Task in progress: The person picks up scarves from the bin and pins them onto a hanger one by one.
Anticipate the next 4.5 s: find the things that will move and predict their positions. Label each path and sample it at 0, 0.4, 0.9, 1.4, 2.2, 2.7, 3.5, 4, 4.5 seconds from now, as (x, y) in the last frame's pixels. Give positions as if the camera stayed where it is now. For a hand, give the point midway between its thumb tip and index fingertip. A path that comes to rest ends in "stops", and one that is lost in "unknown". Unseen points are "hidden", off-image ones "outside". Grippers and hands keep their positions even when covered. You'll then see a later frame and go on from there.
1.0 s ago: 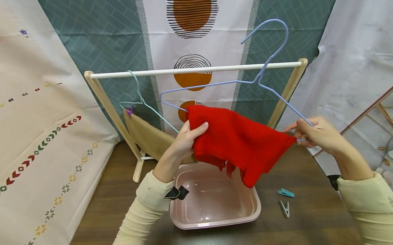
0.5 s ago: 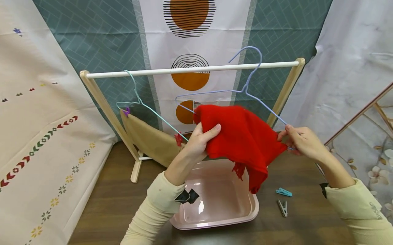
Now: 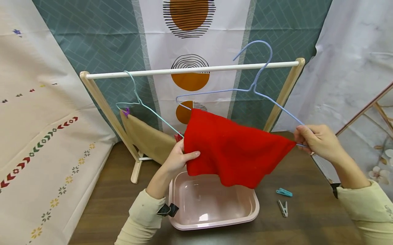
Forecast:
blue wire hanger: (253, 90) (251, 91) (244, 101) (242, 100) (242, 106) (245, 103) (240, 100) (237, 102) (228, 121)
red scarf: (235, 147) (234, 146) (231, 147) (232, 149) (233, 157) (233, 155) (232, 155) (229, 156) (233, 168)
left hand: (199, 147) (198, 140) (199, 134) (187, 130) (180, 138) (187, 152) (190, 158) (185, 158) (172, 136)
right hand: (297, 134) (298, 133) (294, 138) (286, 136) (285, 148) (288, 146) (285, 142) (282, 144) (280, 150)

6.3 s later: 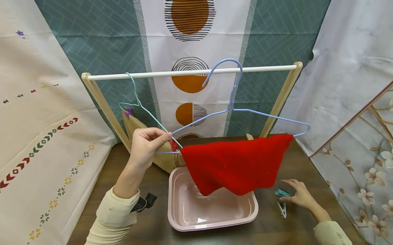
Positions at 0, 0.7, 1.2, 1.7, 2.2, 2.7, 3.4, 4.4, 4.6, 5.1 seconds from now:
blue wire hanger: (230, 110) (230, 113) (230, 113) (232, 110) (237, 112) (239, 114) (241, 118) (237, 121) (238, 120) (242, 121)
red scarf: (237, 164) (252, 170) (251, 169) (235, 163) (229, 164) (232, 167) (228, 171) stops
teal clothespin: (282, 193) hidden hidden (300, 178) (290, 167) (269, 157) (238, 153) (210, 154) (203, 156) (191, 155)
left hand: (168, 137) (172, 143) (175, 144) (178, 143) (181, 142) (182, 142) (183, 144) stops

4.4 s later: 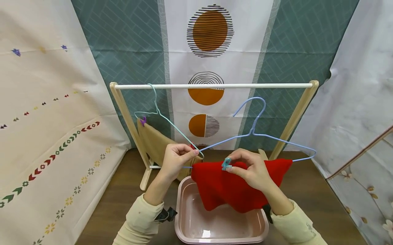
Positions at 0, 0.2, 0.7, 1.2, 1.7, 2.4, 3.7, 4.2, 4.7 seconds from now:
teal clothespin: (227, 164) (220, 165) (207, 164) (206, 164) (206, 166) (207, 162) (201, 165) (199, 164) (194, 162)
left hand: (195, 154) (195, 154) (197, 154) (198, 157) (197, 155) (200, 157) (195, 158) (191, 156) (186, 155)
right hand: (225, 166) (219, 166) (205, 162) (203, 162) (203, 163) (206, 160) (240, 170) (279, 177) (296, 188)

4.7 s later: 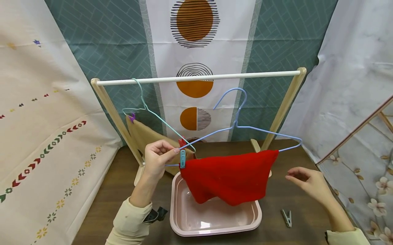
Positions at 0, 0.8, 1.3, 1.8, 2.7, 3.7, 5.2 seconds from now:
blue wire hanger: (235, 126) (231, 125) (230, 127) (227, 127) (228, 127) (226, 128) (229, 132)
red scarf: (228, 178) (224, 177) (224, 178) (222, 179) (222, 179) (220, 178) (220, 181)
teal clothespin: (183, 159) (179, 158) (177, 159) stops
gray clothespin: (287, 218) (287, 218) (284, 215) (282, 212) (281, 184) (273, 160) (262, 155)
left hand: (174, 152) (170, 151) (169, 152) stops
right hand: (286, 177) (279, 202) (281, 214) (278, 207) (278, 181) (275, 163) (268, 144)

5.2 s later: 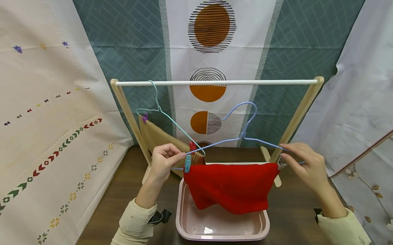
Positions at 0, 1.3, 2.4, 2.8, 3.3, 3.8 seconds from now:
blue wire hanger: (242, 137) (249, 136) (264, 125) (272, 102) (272, 89) (256, 106)
red scarf: (231, 186) (241, 186) (251, 182) (258, 166) (261, 144) (254, 150)
teal clothespin: (188, 163) (194, 156) (204, 147) (213, 128) (223, 109) (222, 118)
gray clothespin: (280, 164) (293, 167) (308, 164) (316, 148) (308, 133) hidden
left hand: (180, 156) (143, 139) (128, 111) (129, 112) stops
right hand: (281, 152) (293, 149) (312, 141) (321, 122) (313, 109) (288, 124)

